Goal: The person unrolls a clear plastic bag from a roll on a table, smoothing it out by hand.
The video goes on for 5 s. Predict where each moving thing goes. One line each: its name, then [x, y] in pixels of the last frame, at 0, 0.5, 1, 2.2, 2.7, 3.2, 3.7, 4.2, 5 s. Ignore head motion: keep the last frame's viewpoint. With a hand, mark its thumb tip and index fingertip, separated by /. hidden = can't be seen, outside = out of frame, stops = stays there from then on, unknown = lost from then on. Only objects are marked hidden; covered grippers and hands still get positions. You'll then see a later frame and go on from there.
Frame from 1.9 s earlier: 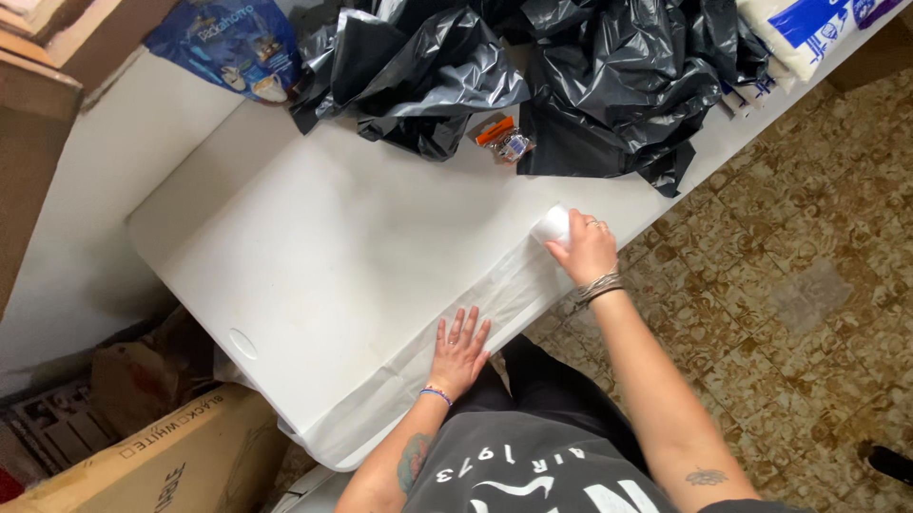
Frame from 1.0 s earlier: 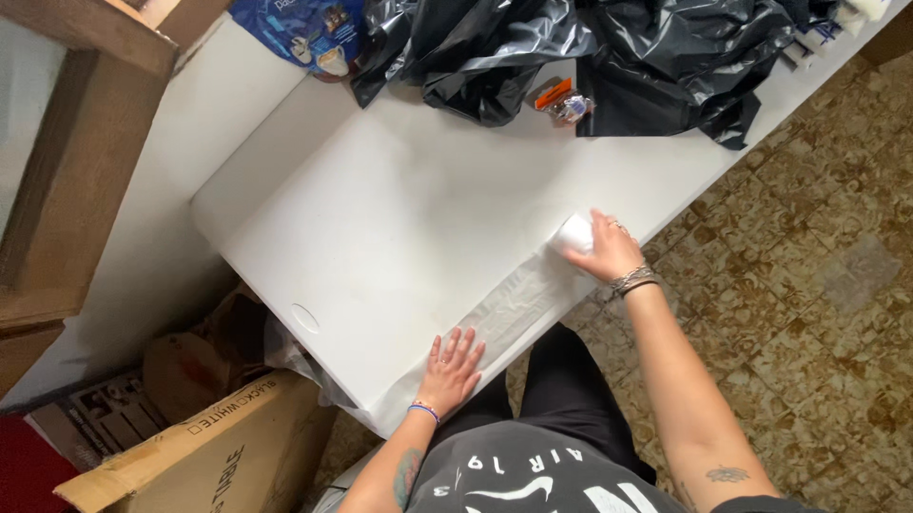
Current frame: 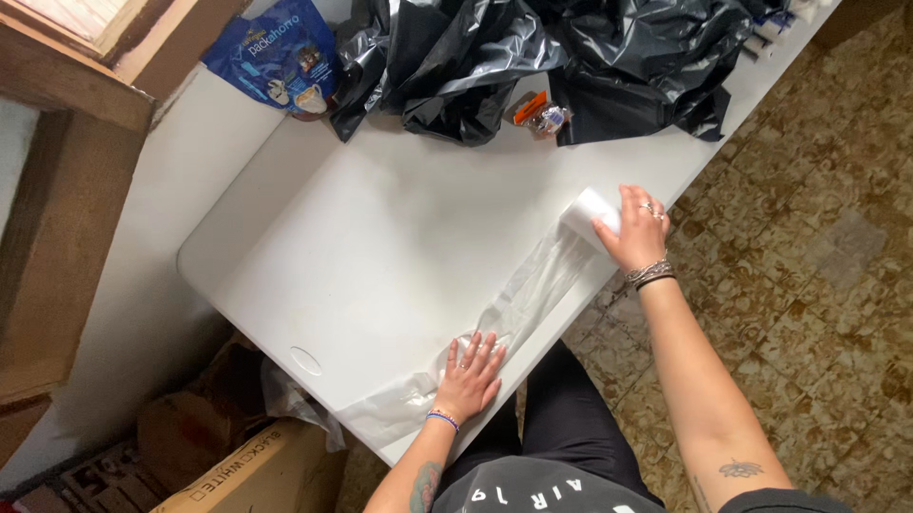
roll of clear plastic bags: [591, 217] [589, 219] [629, 208] [655, 150] [652, 151] [644, 153] [650, 141] [650, 140] [638, 162]
left hand: [503, 380]/[507, 348] [438, 359]/[415, 351] [444, 455]/[418, 455] [379, 474]/[375, 485] [360, 472]/[354, 462] [563, 301]/[576, 281] [626, 234]/[623, 201] [621, 286]/[607, 259] [497, 394]/[468, 368]
right hand: [593, 222]/[621, 187] [587, 242]/[606, 201] [629, 219]/[635, 195] [650, 174]/[672, 138] [644, 179]/[674, 139] [636, 178]/[670, 140] [643, 169]/[678, 121] [639, 163]/[677, 113] [633, 183]/[645, 133]

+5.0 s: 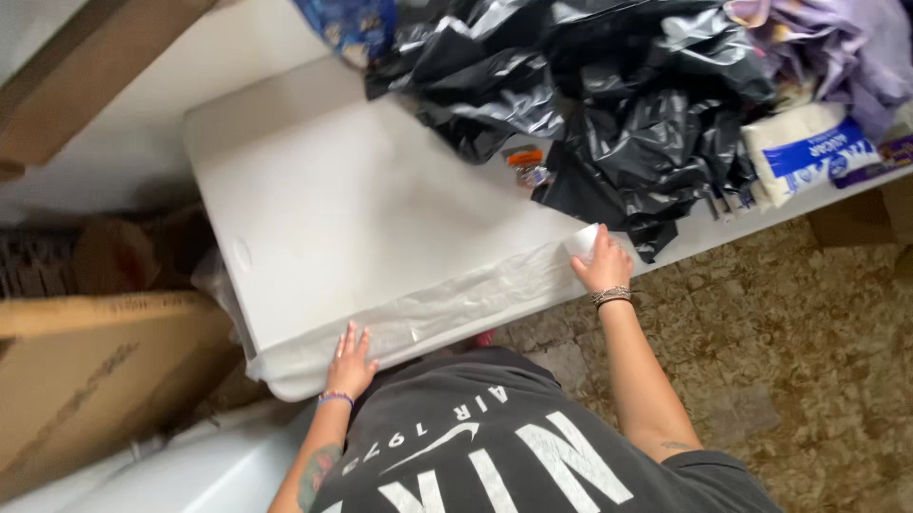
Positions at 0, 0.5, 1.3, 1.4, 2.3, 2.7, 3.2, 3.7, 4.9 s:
roll of clear plastic bags: [583, 245] [562, 258] [611, 239] [610, 238] [584, 251] [589, 258] [586, 257] [560, 261] [513, 281]
left hand: [378, 362]/[368, 330] [379, 369]/[369, 337] [378, 382]/[371, 343] [379, 383]/[370, 343] [377, 386]/[367, 345] [377, 386]/[365, 345] [378, 386]/[366, 345] [375, 383]/[359, 344] [375, 381]/[355, 346]
right hand: [570, 259]/[602, 226] [547, 264]/[577, 254] [597, 252]/[632, 228] [595, 252]/[631, 224] [579, 281]/[598, 219] [612, 289]/[574, 229] [609, 287]/[572, 234] [559, 285]/[554, 227] [508, 281]/[532, 266]

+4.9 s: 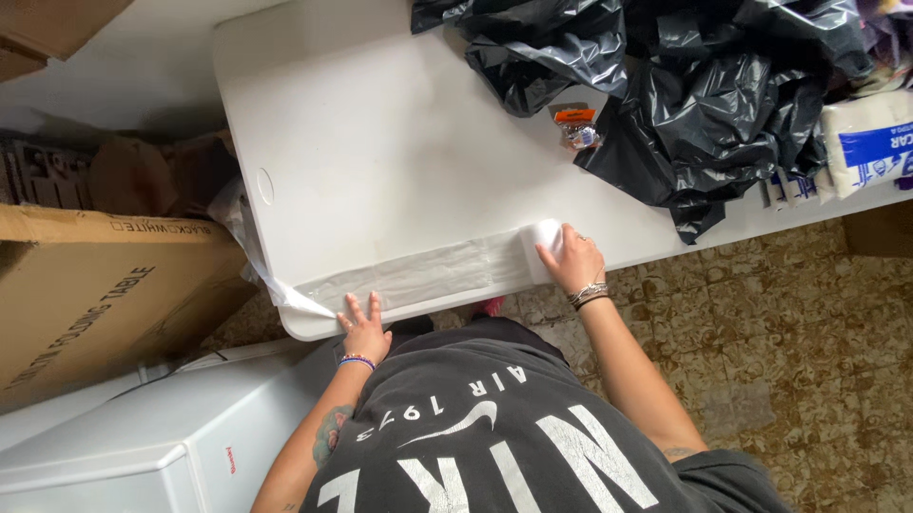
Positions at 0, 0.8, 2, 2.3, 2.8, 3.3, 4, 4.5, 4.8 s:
roll of clear plastic bags: [542, 248] [501, 260] [499, 267] [499, 269] [495, 259] [496, 260] [498, 260] [524, 254] [534, 249]
left hand: [387, 334]/[371, 296] [385, 335]/[370, 297] [490, 300]/[504, 238] [489, 302]/[506, 238] [480, 259]/[469, 232] [496, 284]/[478, 259] [419, 279]/[408, 258] [420, 288]/[369, 260] [431, 288]/[386, 259]
right hand: [538, 247]/[563, 234] [496, 263]/[520, 241] [519, 296]/[491, 229] [520, 296]/[486, 232] [522, 291]/[523, 223] [515, 285]/[521, 268] [516, 293]/[488, 233] [551, 284]/[517, 220] [562, 273]/[523, 218]

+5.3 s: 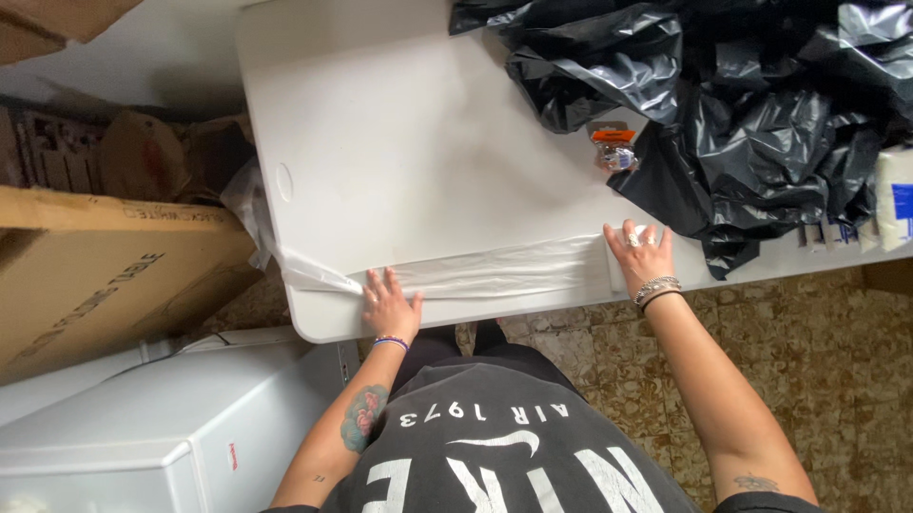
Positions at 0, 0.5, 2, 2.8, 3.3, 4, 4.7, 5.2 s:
roll of clear plastic bags: [625, 256] [615, 257] [601, 258] [677, 244] [693, 243] [697, 257] stops
left hand: [418, 295]/[388, 271] [327, 289]/[308, 290] [178, 271]/[178, 273] [276, 281]/[278, 265] [417, 331]/[442, 310] [319, 335]/[319, 299] [368, 331]/[349, 311] [373, 301]/[349, 335]
right hand: [638, 268]/[609, 228] [600, 265]/[648, 230] [628, 266]/[671, 250] [658, 260]/[717, 238] [669, 257]/[730, 238] [422, 306]/[441, 270] [609, 257]/[678, 254] [613, 258]/[659, 247]

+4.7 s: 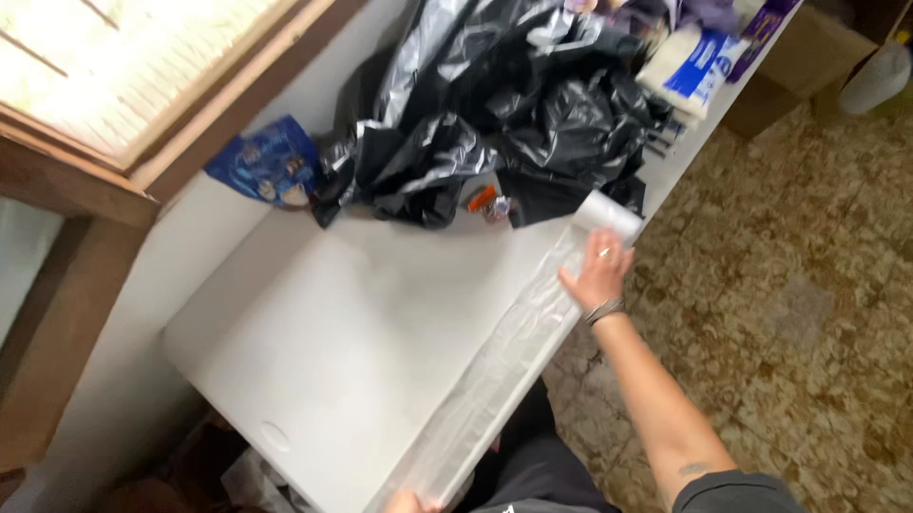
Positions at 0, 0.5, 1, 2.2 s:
roll of clear plastic bags: [608, 219] [608, 219] [597, 231] [571, 253]
left hand: [443, 504]/[414, 501] [423, 470]/outside [424, 470]/outside [431, 478]/outside
right hand: [559, 272]/[596, 229] [564, 270]/[583, 236] [572, 270]/[594, 225] [577, 266]/[563, 228]

